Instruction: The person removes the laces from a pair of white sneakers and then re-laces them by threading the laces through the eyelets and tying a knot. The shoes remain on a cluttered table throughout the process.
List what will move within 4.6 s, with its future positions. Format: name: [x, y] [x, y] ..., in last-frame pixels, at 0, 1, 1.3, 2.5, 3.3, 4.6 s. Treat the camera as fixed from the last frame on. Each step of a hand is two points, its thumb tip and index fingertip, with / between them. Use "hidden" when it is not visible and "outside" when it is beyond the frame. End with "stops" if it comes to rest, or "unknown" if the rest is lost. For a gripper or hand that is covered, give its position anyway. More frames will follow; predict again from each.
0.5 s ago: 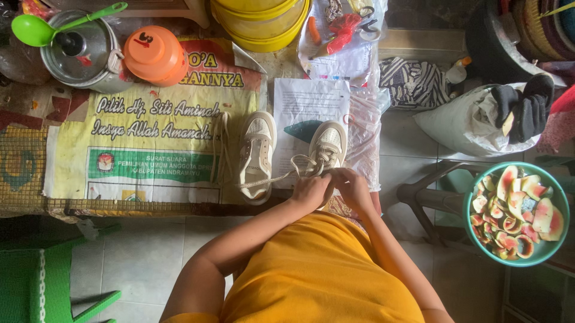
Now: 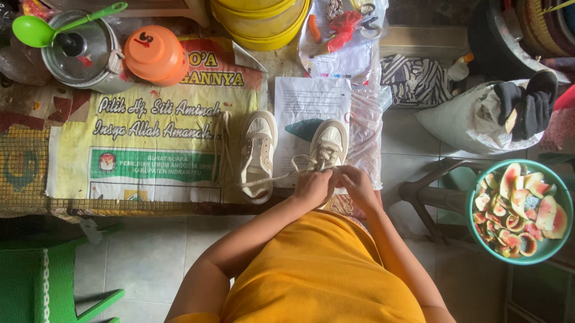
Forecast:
left hand: [328, 179]/[327, 180] [328, 183]/[326, 160] [312, 178]/[302, 142] [310, 175]/[307, 166] [312, 181]/[310, 166] [294, 162]/[291, 160]
right hand: [340, 175]/[336, 170] [344, 176]/[342, 171] [357, 175]/[356, 172] [329, 176]/[334, 169] [332, 182]/[327, 170] [344, 150]/[337, 151]

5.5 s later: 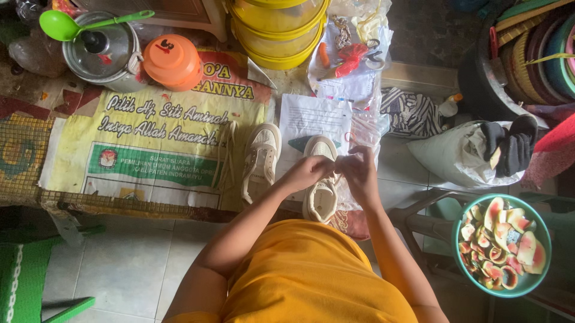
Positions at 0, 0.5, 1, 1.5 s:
left hand: [331, 166]/[334, 163] [328, 164]/[330, 162] [321, 155]/[326, 164] [336, 179]/[340, 172]
right hand: [339, 163]/[346, 157] [335, 168]/[335, 160] [350, 168]/[346, 164] [355, 170]/[350, 165]

